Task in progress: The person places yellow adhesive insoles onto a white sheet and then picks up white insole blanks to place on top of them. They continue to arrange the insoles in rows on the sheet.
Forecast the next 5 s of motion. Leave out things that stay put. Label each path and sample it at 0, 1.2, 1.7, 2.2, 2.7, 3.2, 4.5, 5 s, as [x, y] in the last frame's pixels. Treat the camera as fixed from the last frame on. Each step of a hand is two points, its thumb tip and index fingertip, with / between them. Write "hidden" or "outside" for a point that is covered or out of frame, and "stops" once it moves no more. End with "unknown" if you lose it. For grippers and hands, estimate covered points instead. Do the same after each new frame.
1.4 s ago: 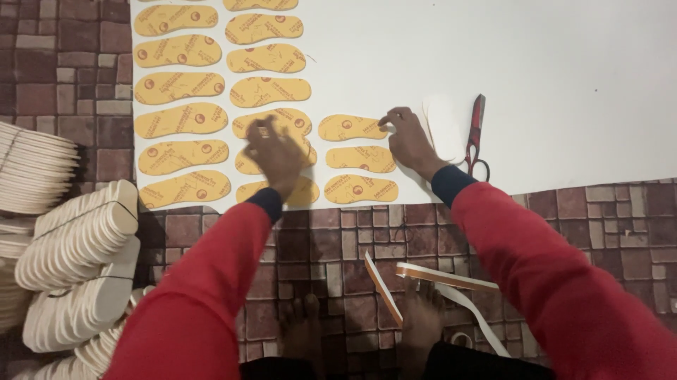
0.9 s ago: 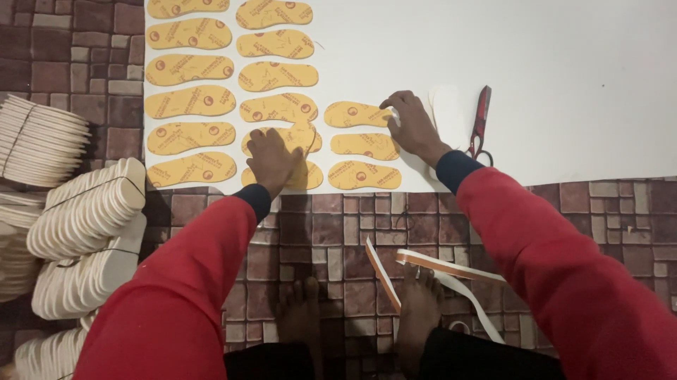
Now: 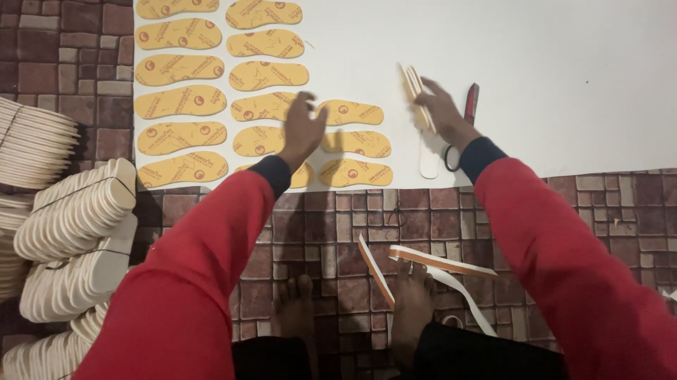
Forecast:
yellow printed insole: [413, 97] [368, 113] [367, 119] [355, 113] [350, 72] [349, 78] [350, 83] [353, 83]
yellow printed insole: [418, 97] [381, 115] [386, 103] hidden hidden hidden hidden hidden
yellow printed insole: [422, 98] [389, 118] hidden hidden hidden hidden hidden hidden
left hand: [325, 108]/[315, 97] [371, 99]/[359, 92] [368, 109]/[348, 100] [358, 107]/[354, 85] [324, 80]/[316, 73] [318, 81]/[305, 72] [320, 83]/[318, 76] [322, 88]/[320, 79]
right hand: [418, 102]/[409, 93] [368, 114]/[359, 92] [380, 113]/[391, 90] [373, 93]/[376, 78] [375, 80]/[378, 63] [373, 90]/[373, 75] [375, 94]/[375, 79] [378, 95]/[377, 79]

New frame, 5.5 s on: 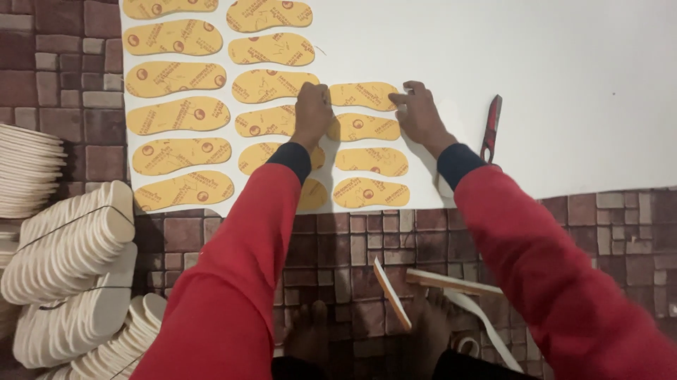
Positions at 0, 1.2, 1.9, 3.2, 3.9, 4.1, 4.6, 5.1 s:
yellow printed insole: hidden [435, 127] [396, 87] [356, 55] [362, 37] [360, 39] [359, 54] [355, 55]
yellow printed insole: hidden hidden [411, 81] [450, 71] stops
left hand: [325, 110]/[326, 99] [327, 85]/[328, 88] [360, 97]/[368, 62] [325, 64]/[317, 53] [314, 56]/[314, 55] [295, 41]/[290, 22] [322, 59]/[321, 51] [317, 70]/[317, 56]
right hand: [400, 111]/[393, 94] [427, 151]/[445, 107] [386, 101]/[396, 61] [385, 68]/[389, 43] [384, 57]/[394, 39] [383, 57]/[395, 39] [382, 63]/[388, 40] [382, 67]/[387, 47]

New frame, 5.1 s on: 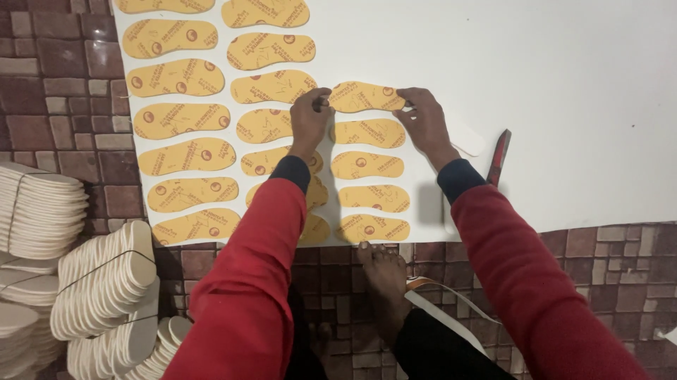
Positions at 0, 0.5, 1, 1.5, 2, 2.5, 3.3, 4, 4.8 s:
yellow printed insole: [464, 138] [464, 138] [464, 138] [464, 138] hidden hidden hidden [401, 140] [366, 128]
left hand: [328, 109]/[329, 92] [330, 105]/[319, 95] [331, 104]/[324, 97] [331, 107]/[326, 100] [324, 104]/[326, 98] [322, 105]/[326, 100] [345, 106]/[344, 95] [399, 90]/[400, 112] [356, 103]/[355, 114]
right hand: [395, 113]/[401, 92] [394, 112]/[397, 91] [393, 111]/[395, 90] [394, 111]/[396, 92] [394, 112]/[393, 93] [395, 112]/[393, 93] [404, 115]/[402, 97] [397, 122]/[403, 94] [412, 118]/[404, 108]

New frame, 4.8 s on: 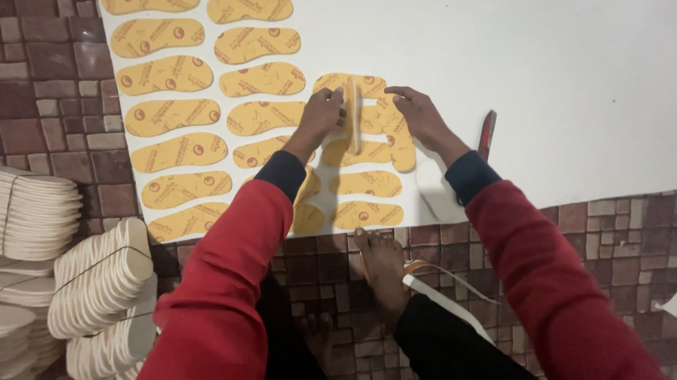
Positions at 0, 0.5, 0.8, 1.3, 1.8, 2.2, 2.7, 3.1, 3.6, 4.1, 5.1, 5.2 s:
yellow printed insole: [304, 190] [304, 190] [304, 190] [304, 190] [304, 190] [305, 184] [312, 159] [322, 153] [319, 161] [328, 150] stops
yellow printed insole: [353, 114] [364, 113] [363, 109] [363, 109] [363, 109] [363, 109] [363, 109] [363, 109] [362, 109] [353, 56] [346, 52] [348, 51]
white-backed yellow insole: [435, 190] [435, 190] [432, 188] [409, 164] [375, 169] stops
left hand: [341, 89]/[342, 100] [372, 125]/[367, 125] [402, 142]/[394, 141] [337, 123]/[339, 119] [300, 162]/[290, 147] [317, 173]/[315, 161] [306, 137]/[318, 131] [313, 130]/[325, 125] [317, 133]/[325, 126] [339, 68]/[326, 59] [313, 61]/[307, 57] [316, 62]/[311, 57]
right hand: [397, 98]/[388, 91] [414, 159]/[427, 126] [419, 189]/[429, 153] [393, 152]/[408, 124] [360, 146]/[363, 128] [329, 156]/[327, 137] [410, 92]/[401, 82] [392, 101]/[396, 91] [357, 101]/[356, 74] [385, 45]/[382, 37] [377, 58]/[375, 43] [378, 57]/[375, 42]

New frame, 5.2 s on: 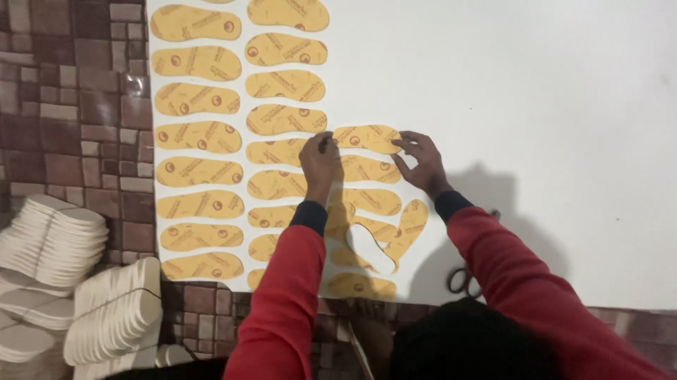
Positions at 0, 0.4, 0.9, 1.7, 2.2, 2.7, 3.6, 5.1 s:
white-backed yellow insole: [370, 248] [370, 248] [370, 248] [370, 248] [370, 248] [370, 248] [370, 248] [375, 178]
left hand: [335, 140]/[331, 134] [338, 142]/[334, 134] [334, 140]/[335, 136] [336, 139]/[334, 134] [336, 139]/[336, 134] [333, 136]/[336, 133] [356, 159]/[353, 155] [357, 170]/[352, 151]
right hand: [393, 155]/[393, 144] [395, 156]/[395, 141] [394, 158]/[395, 144] [395, 156]/[393, 145] [394, 157]/[393, 144] [393, 156]/[393, 144] [398, 160]/[397, 146] [396, 192]/[401, 171]

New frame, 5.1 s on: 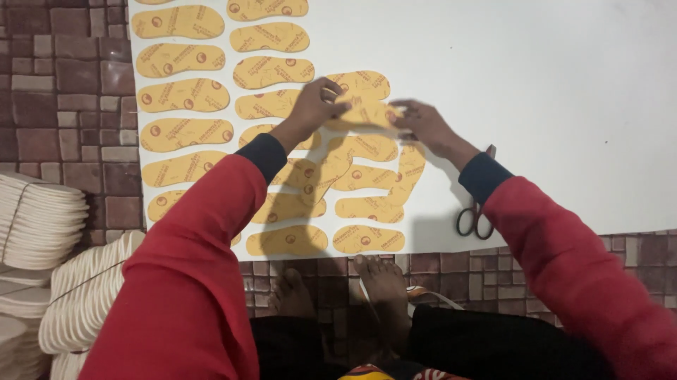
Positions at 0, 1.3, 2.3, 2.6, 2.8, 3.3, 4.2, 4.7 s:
yellow printed insole: [326, 178] [326, 178] [326, 178] [326, 178] [326, 178] [325, 176] [349, 71] [349, 20]
white-backed yellow insole: [366, 114] [353, 55] stops
left hand: [347, 107]/[340, 91] [326, 61]/[321, 50] [324, 59]/[319, 47] [324, 57]/[321, 58] [327, 60]/[328, 54] [332, 169]/[330, 135] [331, 77]/[309, 66] [321, 31]/[316, 18]
right hand: [389, 119]/[390, 104] [381, 64]/[377, 54] [382, 62]/[377, 50] [382, 61]/[376, 50] [385, 62]/[377, 55] [361, 131]/[354, 124] [384, 72]/[380, 59] [378, 31]/[375, 20]

